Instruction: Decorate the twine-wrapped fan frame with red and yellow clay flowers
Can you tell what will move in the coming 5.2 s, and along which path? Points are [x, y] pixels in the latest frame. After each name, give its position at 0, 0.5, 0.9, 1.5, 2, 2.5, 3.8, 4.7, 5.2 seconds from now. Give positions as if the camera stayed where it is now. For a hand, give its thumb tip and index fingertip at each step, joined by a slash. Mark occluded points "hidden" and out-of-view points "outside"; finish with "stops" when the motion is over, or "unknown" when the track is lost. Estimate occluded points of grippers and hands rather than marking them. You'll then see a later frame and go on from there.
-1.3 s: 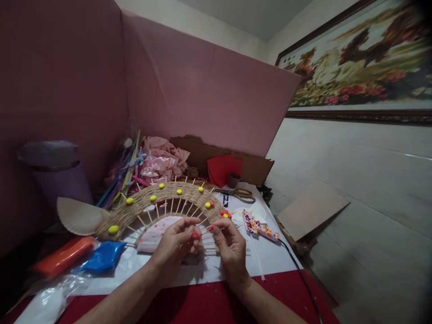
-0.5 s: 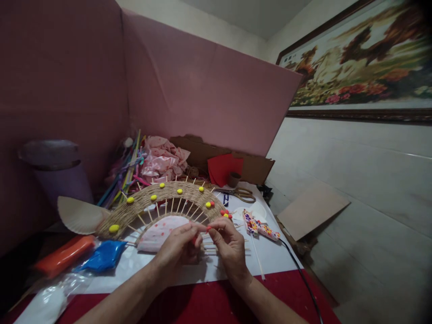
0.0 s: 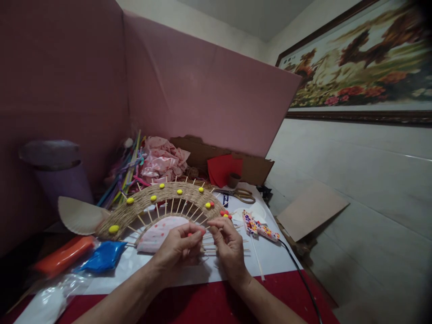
red clay petal: [203, 231] [202, 234] [201, 231] [201, 199] [206, 190] [205, 189] [208, 199] stops
left hand: [204, 231]/[201, 234] [204, 232]/[202, 229] [201, 225]/[201, 226] [206, 198]/[199, 198] [208, 189]/[205, 189] [209, 189]/[206, 188] [205, 198]/[209, 200] stops
right hand: [212, 227]/[207, 226] [210, 230]/[204, 229] [213, 228]/[208, 227] [233, 207]/[228, 205] [226, 195]/[221, 197] [228, 205]/[223, 204] [228, 204]/[227, 198] [227, 204]/[224, 201] [227, 204]/[224, 201]

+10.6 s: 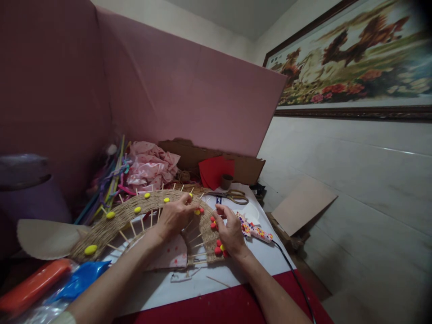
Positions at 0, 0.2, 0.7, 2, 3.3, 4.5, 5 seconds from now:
red clay piece: hidden hidden hidden [198, 226] [197, 227] [205, 223] [216, 219]
left hand: [190, 208]/[199, 207] [191, 209]/[201, 208] [194, 191]/[195, 192] [201, 226]/[198, 226] [195, 230]/[191, 229] [195, 223]/[192, 226] [192, 218]/[191, 227]
right hand: [217, 213]/[215, 207] [217, 213]/[215, 207] [226, 209]/[222, 206] [202, 232]/[198, 231] [206, 228]/[205, 230] [207, 221]/[204, 224] [216, 214]/[209, 222]

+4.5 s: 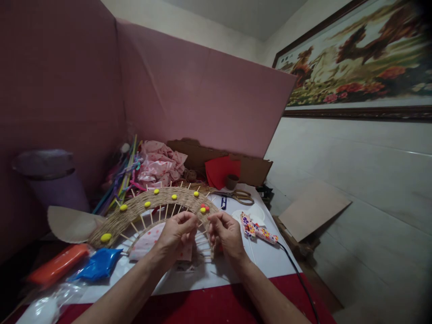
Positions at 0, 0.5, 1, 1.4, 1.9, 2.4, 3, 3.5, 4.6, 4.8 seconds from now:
red clay piece: [210, 219] [220, 216] [212, 213] [214, 212] [211, 212] [204, 219] [210, 212] hidden hidden hidden
red clay petal: [196, 220] [193, 215] [197, 215] [194, 214] [198, 218] [203, 223] [203, 223] [197, 203] [200, 208] [200, 208]
left hand: [200, 218]/[197, 221] [197, 213]/[196, 221] [197, 213]/[199, 218] [197, 211]/[196, 216] [199, 217]/[198, 219] [205, 223]/[203, 229] [204, 222]/[201, 225] [196, 203]/[198, 204] [198, 207]/[201, 207] [199, 207]/[201, 208]
right hand: [212, 216]/[209, 220] [221, 211]/[213, 219] [215, 214]/[212, 215] [217, 211]/[214, 213] [213, 214]/[212, 213] [205, 225]/[202, 218] [216, 217]/[209, 213] [229, 202]/[223, 210] stops

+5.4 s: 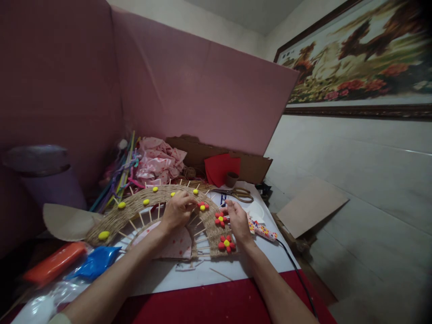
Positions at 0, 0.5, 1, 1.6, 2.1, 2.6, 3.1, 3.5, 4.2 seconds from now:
left hand: [194, 202]/[197, 206] [194, 206]/[198, 209] [192, 206]/[199, 207] [191, 207]/[196, 210] [192, 207]/[200, 206] [194, 207]/[200, 205] [187, 190]/[189, 192] [203, 210]/[203, 203] [210, 215]/[208, 223]
right hand: [229, 201]/[223, 207] [229, 200]/[223, 206] [229, 201]/[223, 205] [229, 201]/[223, 207] [229, 201]/[223, 207] [229, 200]/[223, 207] [229, 200]/[223, 208] [226, 210]/[220, 206] [210, 222]/[207, 220]

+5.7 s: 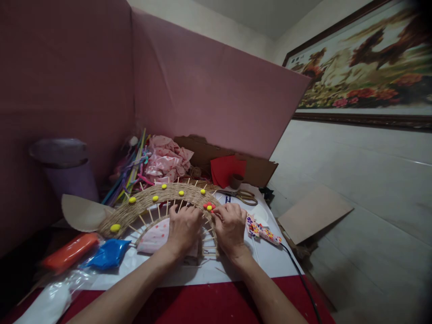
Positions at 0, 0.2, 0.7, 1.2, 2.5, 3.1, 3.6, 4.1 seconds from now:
left hand: [202, 216]/[201, 219] [200, 218]/[201, 220] [199, 218]/[200, 222] [199, 218]/[201, 222] [202, 216]/[201, 221] [160, 219]/[161, 226] [63, 225]/[65, 225] [79, 206]/[81, 204]
right hand: [215, 213]/[215, 214] [215, 212]/[215, 214] [214, 213]/[214, 213] [217, 214]/[214, 212] [227, 217]/[219, 208] [224, 219]/[217, 211] stops

